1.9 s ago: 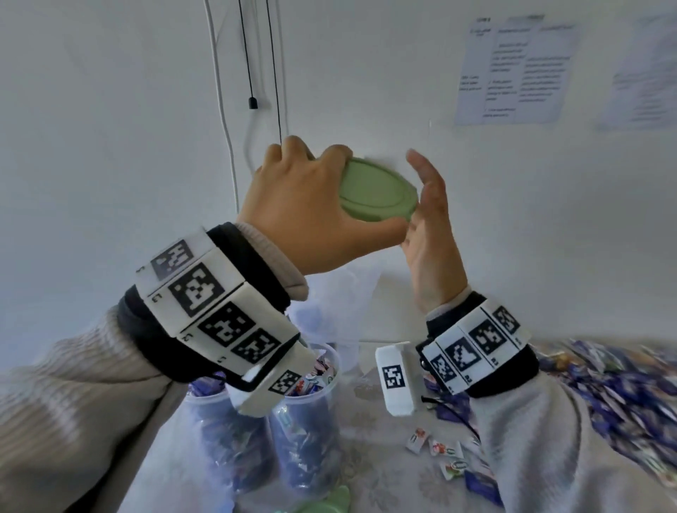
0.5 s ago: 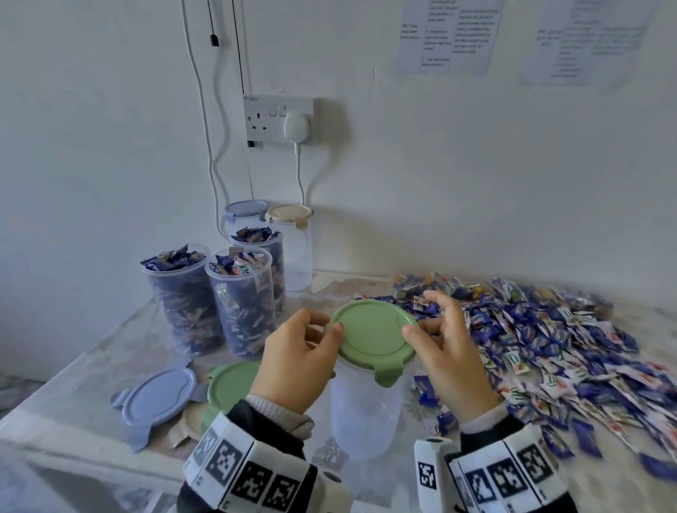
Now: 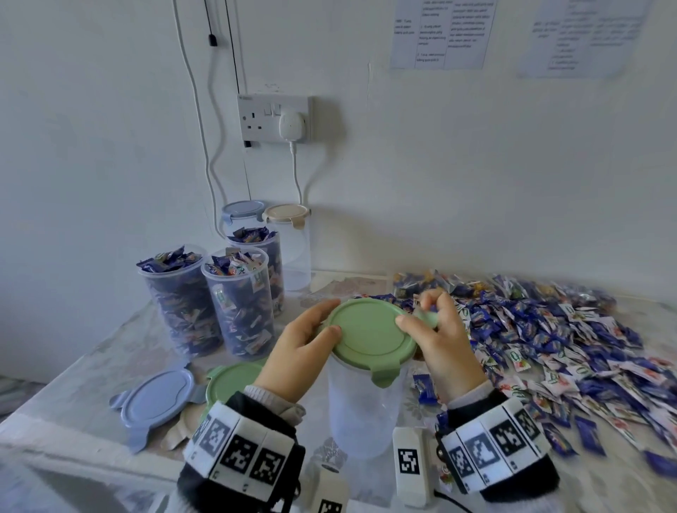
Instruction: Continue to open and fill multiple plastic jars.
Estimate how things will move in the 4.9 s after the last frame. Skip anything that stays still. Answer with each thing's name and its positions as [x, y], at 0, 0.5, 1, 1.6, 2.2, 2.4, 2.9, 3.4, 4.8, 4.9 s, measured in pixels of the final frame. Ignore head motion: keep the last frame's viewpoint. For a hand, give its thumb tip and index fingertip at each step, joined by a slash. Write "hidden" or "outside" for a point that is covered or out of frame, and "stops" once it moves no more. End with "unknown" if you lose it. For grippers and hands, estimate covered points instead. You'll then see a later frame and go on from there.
green plastic lid: [369, 333] [355, 336] [355, 336] [299, 308] [271, 370] [250, 386] stops
clear plastic jar: [366, 402] [354, 402] [354, 403] [347, 392] [347, 387] [347, 387] [348, 381] [333, 324] [327, 314] [327, 314]
pile of wrapped candies: [550, 349] [550, 349] [550, 349] [550, 349] [550, 349] [550, 349] [550, 349] [550, 349] [473, 385] [474, 382]
left hand: [342, 324]/[348, 301] [349, 338]/[353, 302] [351, 341]/[357, 311] [274, 323]/[272, 295] [270, 393]/[274, 368] [283, 381]/[276, 348] [348, 364]/[331, 331] [333, 300]/[318, 284] [449, 365]/[417, 346] [441, 357]/[423, 339]
right hand: [395, 316]/[415, 312] [390, 321]/[399, 302] [389, 325]/[410, 320] [384, 335]/[366, 335] [382, 354]/[366, 352] [390, 359]/[370, 330] [383, 362]/[381, 319] [347, 298]/[357, 274] [447, 339]/[421, 315] [466, 357]/[431, 335]

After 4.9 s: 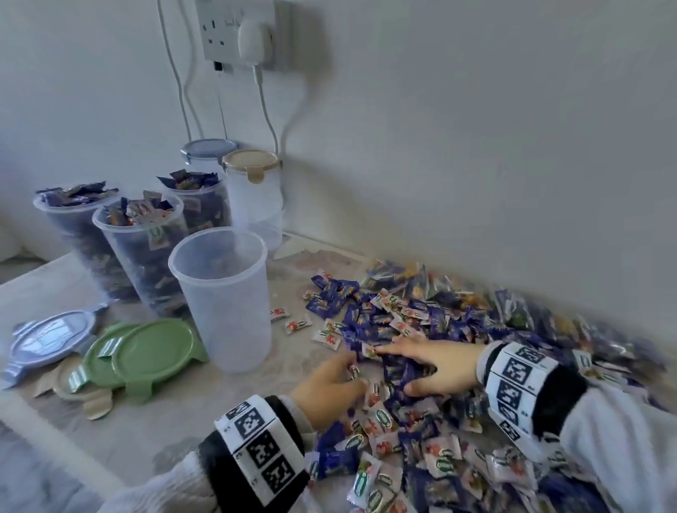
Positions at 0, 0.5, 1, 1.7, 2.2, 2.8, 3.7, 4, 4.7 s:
pile of wrapped candies: [434, 407] [402, 379] [421, 392] [452, 398] [464, 435] [489, 447] [537, 450] [522, 457] [506, 466]
left hand: [364, 382]/[359, 351] [349, 312]/[311, 329] [333, 335]/[327, 319] [399, 303]/[384, 284] [406, 358]/[403, 342] [456, 322]/[441, 299] [546, 357]/[533, 330] [548, 384]/[543, 361] [478, 410]/[465, 352]
right hand: [399, 390]/[372, 349] [333, 262]/[330, 263] [353, 338]/[337, 325] [439, 303]/[433, 292] [448, 378]/[433, 349] [517, 343]/[505, 327] [624, 357]/[598, 350] [584, 383]/[574, 366] [653, 480]/[632, 430]

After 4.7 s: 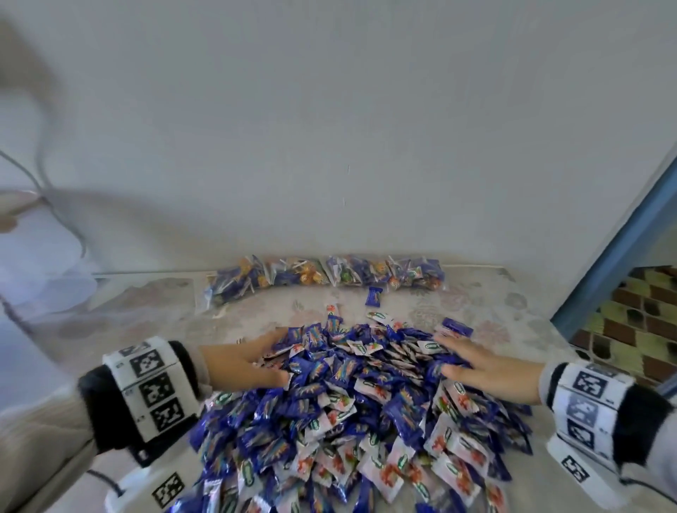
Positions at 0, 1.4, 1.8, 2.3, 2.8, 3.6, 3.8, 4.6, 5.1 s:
pile of wrapped candies: [365, 407] [327, 405] stops
handful of blue candies: hidden [213, 290] outside [17, 430] [17, 430] hidden hidden hidden hidden
handful of blue and white candies: hidden [342, 309] [260, 314] [193, 336] outside outside outside hidden hidden
left hand: [301, 376]/[294, 328] [205, 276]/[212, 281] outside outside outside outside outside outside/[80, 502] outside/[186, 462]
right hand: [428, 367]/[426, 335] [322, 314]/[324, 303] [242, 320]/[243, 314] [167, 341]/[183, 337] outside outside outside outside [406, 511]/[461, 457]

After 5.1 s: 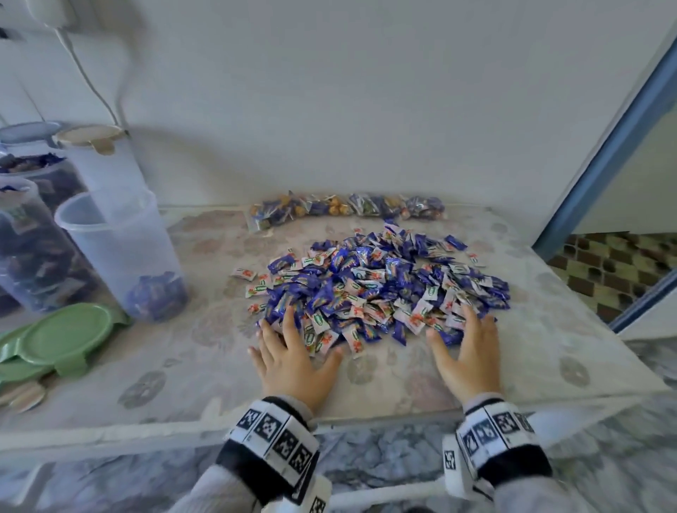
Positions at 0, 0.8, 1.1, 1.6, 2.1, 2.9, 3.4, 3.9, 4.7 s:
handful of wrapped candies: hidden [316, 320] [308, 321] [239, 294] [108, 164] hidden hidden hidden hidden
handful of wrapped candies: hidden [420, 318] [433, 320] [430, 303] [328, 257] [143, 158] [117, 153] [90, 186] hidden
left hand: [340, 341]/[282, 303] [344, 347]/[335, 323] [327, 326]/[323, 320] [262, 287]/[256, 298] [120, 171]/[100, 171] [68, 214]/[85, 167] [90, 223]/[85, 177] [74, 223]/[85, 177] [223, 264]/[240, 243]
right hand: [429, 330]/[463, 301] [401, 335]/[408, 315] [419, 322]/[426, 306] [412, 299]/[423, 287] [308, 250]/[323, 244] [123, 150]/[130, 144] [74, 141]/[85, 149] [77, 154]/[85, 163] [299, 246]/[303, 238]

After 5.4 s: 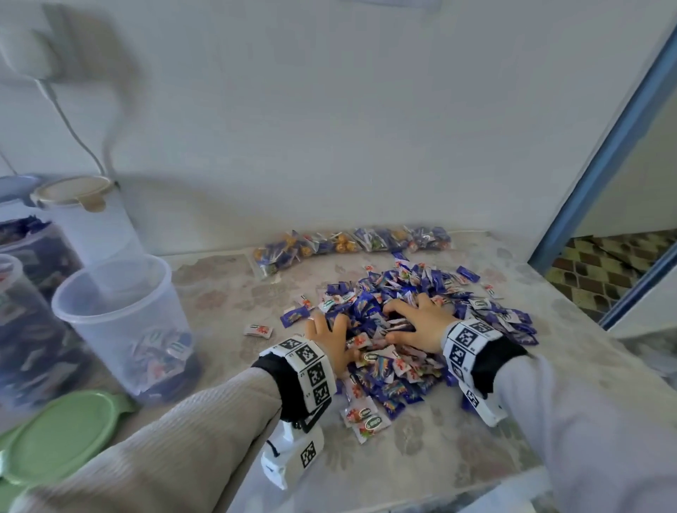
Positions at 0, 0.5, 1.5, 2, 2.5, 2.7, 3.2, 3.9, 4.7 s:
pile of wrapped candies: [402, 328] [402, 311] stops
handful of wrapped candies: hidden [398, 297] [247, 240] [103, 248] [106, 276] hidden hidden hidden hidden
left hand: [355, 347]/[340, 321] [330, 298]/[321, 298] [112, 305]/[137, 270] [112, 317]/[95, 251] [112, 315]/[88, 251] [111, 319]/[85, 251] [132, 309]/[75, 250] [365, 413]/[303, 361] [387, 442]/[368, 403]
right hand: [384, 337]/[385, 314] [387, 291]/[389, 294] [235, 224]/[231, 229] [78, 248]/[86, 234] [56, 249]/[79, 271] [64, 226]/[66, 238] [123, 249]/[126, 276] [455, 416]/[473, 372] [409, 399]/[415, 375]

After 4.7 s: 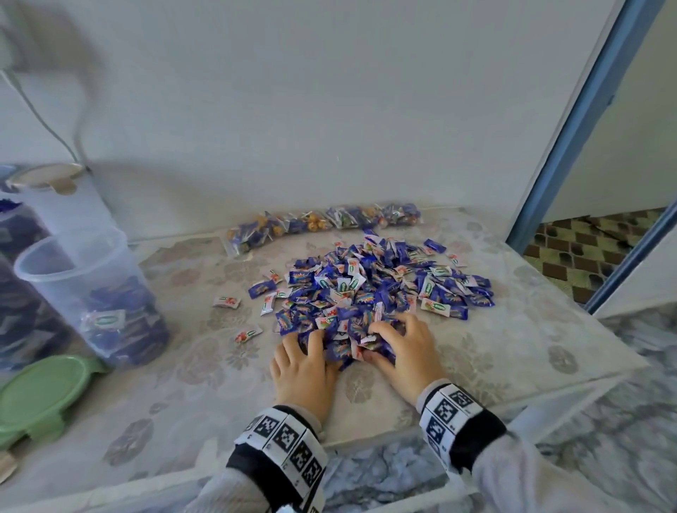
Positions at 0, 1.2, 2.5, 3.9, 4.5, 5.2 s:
pile of wrapped candies: [365, 291] [365, 291] [365, 291] [351, 287] [368, 285] [320, 289]
handful of wrapped candies: [307, 341] [62, 213] hidden hidden hidden hidden
handful of wrapped candies: [381, 338] [290, 289] [66, 198] hidden hidden hidden
handful of wrapped candies: hidden hidden hidden hidden [304, 283] [53, 161]
handful of wrapped candies: hidden hidden hidden hidden [364, 286] [285, 237]
left hand: [342, 396]/[325, 361] [72, 206]/[72, 202] [49, 277]/[50, 219] [328, 319]/[313, 271] [315, 294]/[307, 284] [54, 171]/[66, 168]
right hand: [361, 355]/[368, 334] [266, 287]/[282, 270] [51, 148]/[40, 192] [330, 310]/[338, 270] [353, 294]/[354, 288] [269, 237]/[274, 239]

